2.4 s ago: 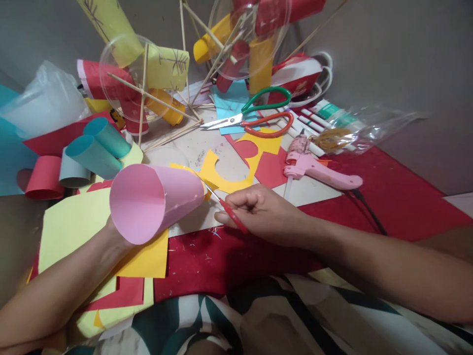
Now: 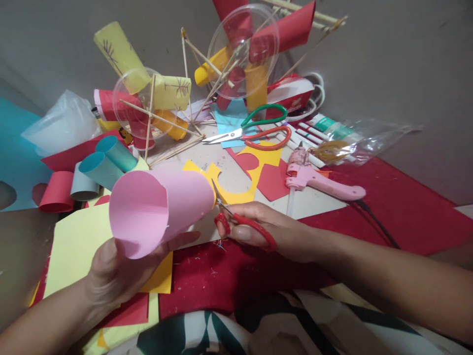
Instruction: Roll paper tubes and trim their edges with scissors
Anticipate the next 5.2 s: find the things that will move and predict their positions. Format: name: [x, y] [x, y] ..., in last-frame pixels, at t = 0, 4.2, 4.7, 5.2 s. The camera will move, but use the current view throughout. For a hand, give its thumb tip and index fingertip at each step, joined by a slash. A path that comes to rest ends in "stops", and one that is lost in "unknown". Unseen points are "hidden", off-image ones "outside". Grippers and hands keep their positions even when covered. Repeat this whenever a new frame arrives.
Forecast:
small red-handled scissors: [236, 221] [232, 232] [236, 224] [245, 198]
curved yellow paper scrap: hidden [210, 221] [210, 221] [218, 198]
right hand: [222, 235]/[234, 241] [219, 256]/[261, 249] [222, 240]/[255, 255] [239, 191]/[257, 229]

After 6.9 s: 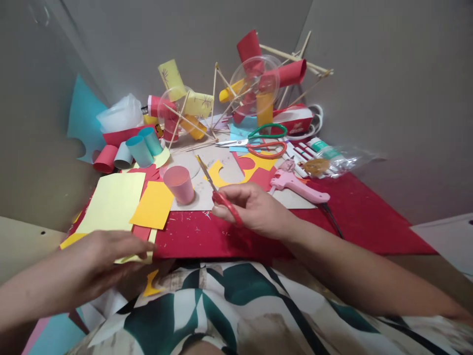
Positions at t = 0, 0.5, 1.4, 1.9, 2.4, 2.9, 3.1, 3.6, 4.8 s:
pink paper tube with yellow base: [179, 185] [179, 185] [179, 185] [179, 185] [179, 185] [179, 185] [179, 185] [179, 185] [213, 181]
small red-handled scissors: [220, 196] [203, 201] [205, 202] [220, 208] [209, 214] [192, 202] [198, 196] [242, 170] [240, 151]
right hand: [205, 218]/[231, 218] [206, 212]/[216, 208] [211, 218]/[213, 186] [217, 215]/[222, 205] [202, 235]/[210, 231] [216, 220]/[219, 218] [212, 213]/[209, 208] [216, 182]/[240, 198] [220, 162]/[217, 164]

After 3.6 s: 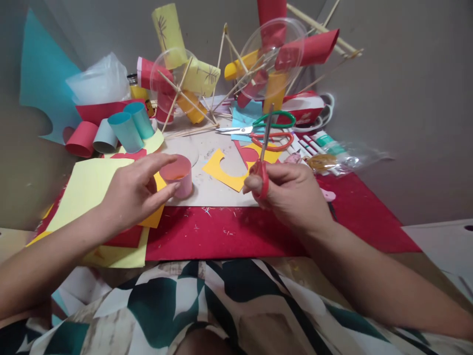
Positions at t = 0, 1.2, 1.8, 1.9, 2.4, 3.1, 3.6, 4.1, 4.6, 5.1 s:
pink paper tube with yellow base: [177, 177] [219, 177] [195, 196] [189, 195] [171, 192] [162, 192] [166, 195] [169, 195] [172, 196] [177, 193]
small red-handled scissors: [263, 166] [255, 140] [233, 162] [229, 163] [234, 174] [218, 186] [216, 191] [216, 190] [219, 192] [223, 191]
left hand: [178, 186]/[179, 162] [155, 153]/[159, 110] [194, 165]/[207, 165] [193, 161]/[206, 168] [181, 162]/[193, 174] [170, 155]/[189, 169] [182, 168]/[192, 169] [184, 171]/[195, 167] [184, 165]/[192, 170] [184, 162]/[196, 174]
right hand: [231, 180]/[254, 198] [231, 153]/[223, 155] [205, 178]/[205, 169] [202, 180]/[202, 171] [221, 183]/[233, 195] [212, 195]/[235, 199] [213, 201]/[233, 202] [214, 199]/[232, 202] [211, 200]/[237, 203] [207, 203]/[238, 210]

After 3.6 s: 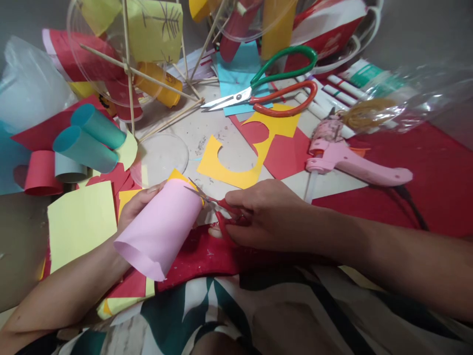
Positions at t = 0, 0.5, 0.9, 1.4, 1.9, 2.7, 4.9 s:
pink paper tube with yellow base: [160, 228] [162, 230] [165, 233] [169, 236] [168, 235] hidden [170, 233]
small red-handled scissors: [220, 209] [220, 209] [225, 215] [230, 212] stops
left hand: [167, 191]/[181, 187] [170, 199]/[184, 187] [166, 194]/[180, 194] [163, 194]/[187, 201] [163, 190]/[179, 199] unknown
right hand: [221, 226]/[247, 220] [221, 224]/[246, 221] [218, 231]/[254, 228] [212, 240]/[258, 233] [211, 237]/[255, 233] [212, 239]/[259, 233] [215, 234]/[259, 228]

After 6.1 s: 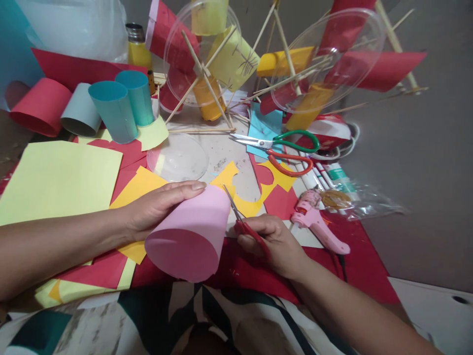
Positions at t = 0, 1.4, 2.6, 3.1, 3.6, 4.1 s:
pink paper tube with yellow base: [189, 233] [188, 216] [186, 225] [184, 229] stops
left hand: [212, 188]/[213, 200] [201, 173]/[218, 202] [217, 190]/[209, 202] [219, 194]/[213, 205] [219, 196]/[213, 206] [218, 201]/[207, 210]
right hand: [230, 240]/[259, 252] [223, 237]/[257, 245] [223, 242]/[256, 245] stops

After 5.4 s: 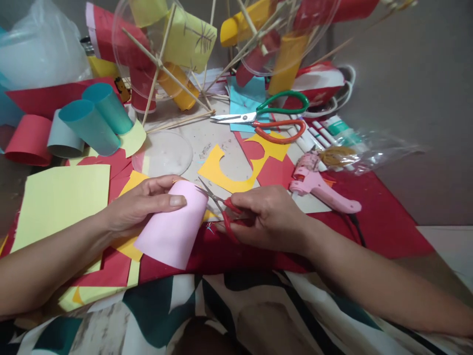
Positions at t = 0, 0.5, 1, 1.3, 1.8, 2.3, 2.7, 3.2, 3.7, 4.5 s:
pink paper tube with yellow base: [174, 224] [177, 227] [173, 229] [174, 229] [173, 227] [180, 231] [176, 206] [187, 202] [201, 193] [162, 223]
small red-handled scissors: [224, 208] [221, 211] [221, 212] [220, 211] [241, 194] [231, 196] [239, 228] [230, 238] [280, 201] [228, 210]
left hand: [191, 204]/[195, 193] [190, 209]/[197, 190] [190, 209]/[195, 191] [190, 210]/[196, 193] [198, 207]/[196, 190] [207, 211]/[201, 186] [188, 167]/[187, 184] [187, 172]/[190, 183] [164, 162]/[181, 159] [169, 165]/[195, 187]
right hand: [222, 221]/[247, 221] [224, 221]/[241, 224] [228, 219]/[242, 227] [228, 218]/[243, 226] [223, 210]/[258, 221] [210, 218]/[207, 219] [220, 247]/[206, 225] [216, 242]/[196, 216] [235, 213]/[232, 175] [219, 224]/[238, 228]

